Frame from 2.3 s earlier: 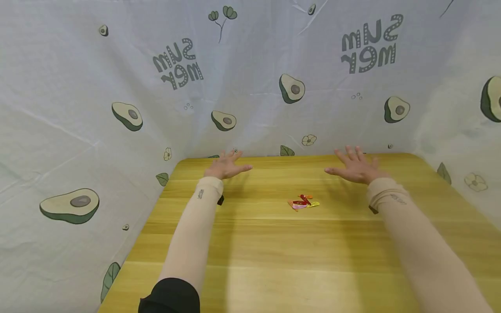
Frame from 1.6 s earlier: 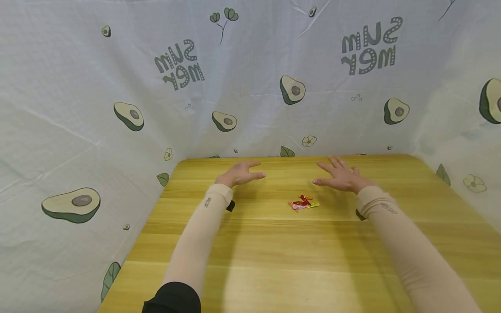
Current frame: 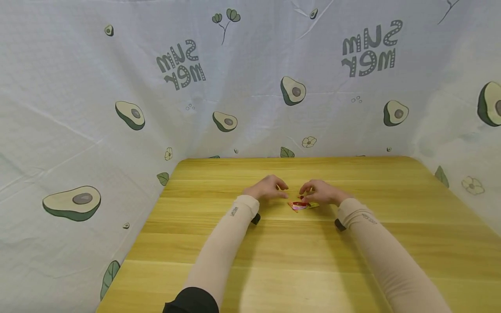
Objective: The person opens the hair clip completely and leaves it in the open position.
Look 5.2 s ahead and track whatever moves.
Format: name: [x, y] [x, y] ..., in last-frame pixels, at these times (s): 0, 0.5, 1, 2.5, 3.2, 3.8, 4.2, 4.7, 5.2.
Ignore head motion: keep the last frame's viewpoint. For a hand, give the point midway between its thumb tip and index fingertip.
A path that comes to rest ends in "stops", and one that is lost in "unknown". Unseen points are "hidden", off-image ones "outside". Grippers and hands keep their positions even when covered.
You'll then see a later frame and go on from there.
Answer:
dark red hair clip: [299, 203] [299, 203] [299, 203] [298, 201] [294, 195] [290, 195] [287, 197] [284, 197] [280, 200]
left hand: [298, 194] [303, 199] [305, 203] [303, 202] [300, 196] [297, 197] [294, 198] [291, 199] [287, 202]
right hand: [311, 199] [311, 202] [312, 203] [313, 203] [307, 197] [302, 197] [299, 198] [296, 199] [291, 202]

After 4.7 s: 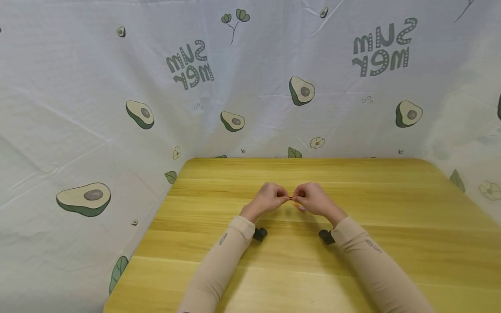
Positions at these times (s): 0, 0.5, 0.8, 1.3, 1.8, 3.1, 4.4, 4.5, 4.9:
dark red hair clip: [291, 198] [286, 201] [285, 203] [281, 209] [280, 214] [278, 221] stops
left hand: [298, 200] [293, 204] [291, 205] [288, 212] [286, 218] [283, 225] stops
right hand: [303, 200] [298, 203] [298, 205] [296, 211] [294, 217] [293, 223] stops

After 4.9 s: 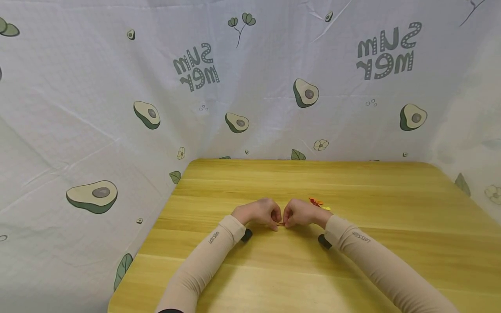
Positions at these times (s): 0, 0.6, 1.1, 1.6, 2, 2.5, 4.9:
left hand: [288, 228] [288, 227] [298, 210] [308, 202] [312, 205] stops
right hand: [295, 227] [298, 223] [309, 209] [319, 204] [324, 207] [325, 210] unknown

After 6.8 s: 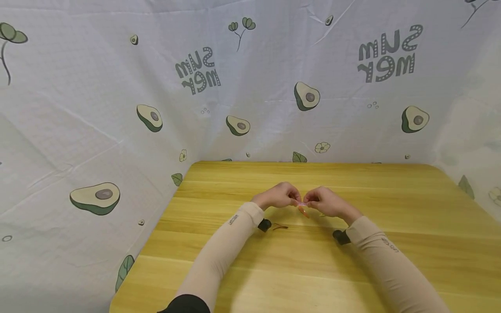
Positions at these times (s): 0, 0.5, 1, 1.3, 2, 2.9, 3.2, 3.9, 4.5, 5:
pink hair clip: [302, 203] [302, 205] [300, 207] [298, 206] [296, 206] [292, 209] [290, 210] [288, 215] [285, 221] [284, 223]
left hand: [309, 205] [308, 208] [307, 209] [305, 208] [303, 207] [298, 210] [296, 211] [293, 215] [290, 221] [290, 221]
right hand: [316, 206] [315, 209] [313, 210] [312, 209] [310, 207] [305, 210] [303, 212] [301, 217] [299, 223] [298, 225]

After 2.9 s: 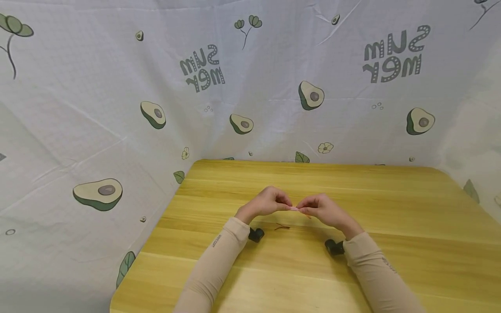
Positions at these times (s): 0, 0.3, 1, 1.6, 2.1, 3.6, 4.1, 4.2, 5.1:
pink hair clip: [295, 209] [293, 210] [291, 215] [288, 221] [287, 222] [286, 228] [285, 230] [284, 231] [284, 237]
left hand: [302, 210] [300, 211] [296, 215] [293, 221] [293, 221] [290, 229] [289, 232] [289, 233] [286, 239]
right hand: [309, 210] [307, 212] [305, 217] [302, 223] [301, 225] [301, 231] [299, 236] [299, 236] [297, 243]

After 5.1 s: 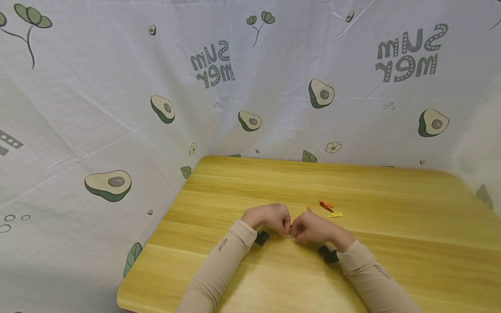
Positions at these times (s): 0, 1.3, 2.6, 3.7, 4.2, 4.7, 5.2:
left hand: [293, 237] [299, 228] [320, 208] [318, 212] [318, 212] [315, 212] [314, 211]
right hand: [304, 242] [318, 218] [327, 215] [333, 217] [330, 217] [326, 216] [325, 216]

